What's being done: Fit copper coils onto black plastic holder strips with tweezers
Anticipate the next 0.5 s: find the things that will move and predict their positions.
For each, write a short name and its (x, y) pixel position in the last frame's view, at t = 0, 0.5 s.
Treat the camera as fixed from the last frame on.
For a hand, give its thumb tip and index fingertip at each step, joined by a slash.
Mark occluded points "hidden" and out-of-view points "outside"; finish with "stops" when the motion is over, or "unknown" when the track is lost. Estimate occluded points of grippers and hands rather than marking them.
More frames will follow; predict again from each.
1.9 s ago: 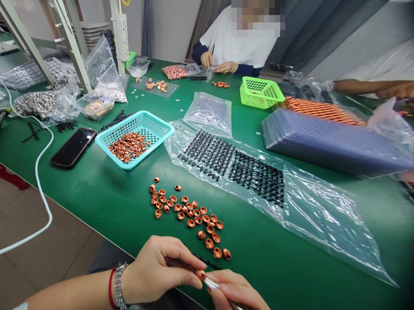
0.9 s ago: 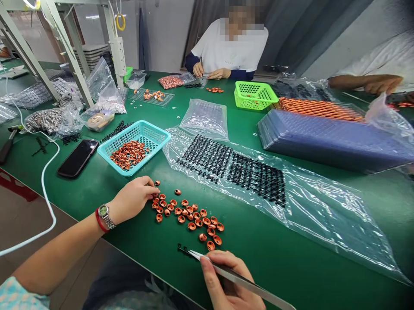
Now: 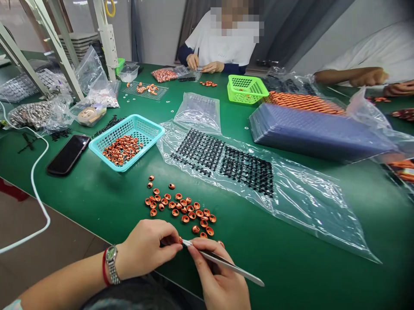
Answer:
metal tweezers: (223, 263) (243, 273)
left hand: (180, 247)/(180, 250) (180, 245)/(186, 243)
right hand: (190, 246)/(189, 247) (212, 254)/(212, 255)

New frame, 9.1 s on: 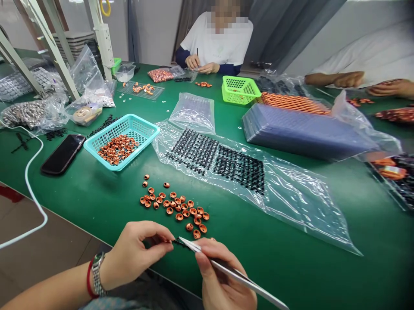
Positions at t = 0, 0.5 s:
metal tweezers: (230, 271) (221, 282)
left hand: (172, 246)/(173, 246) (187, 255)/(184, 241)
right hand: (197, 251)/(199, 252) (200, 266)/(202, 270)

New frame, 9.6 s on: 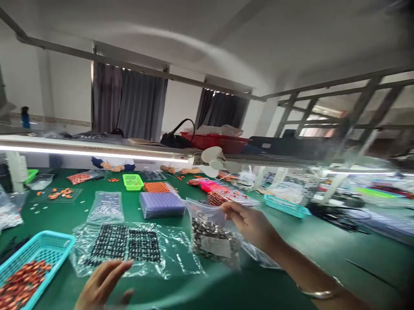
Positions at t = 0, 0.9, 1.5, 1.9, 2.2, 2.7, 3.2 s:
clear zip bag of silver parts: (213, 234) (119, 277) (128, 286) (130, 289) stops
left hand: (126, 290)/(130, 266) (101, 303)/(117, 273) (110, 294)/(122, 278) (112, 294)/(123, 281) (111, 296)/(123, 283) (110, 298)/(124, 284) (110, 299)/(124, 285)
right hand: (223, 207)/(219, 211) (126, 217)/(132, 223) (140, 216)/(142, 221) (143, 216)/(145, 222) stops

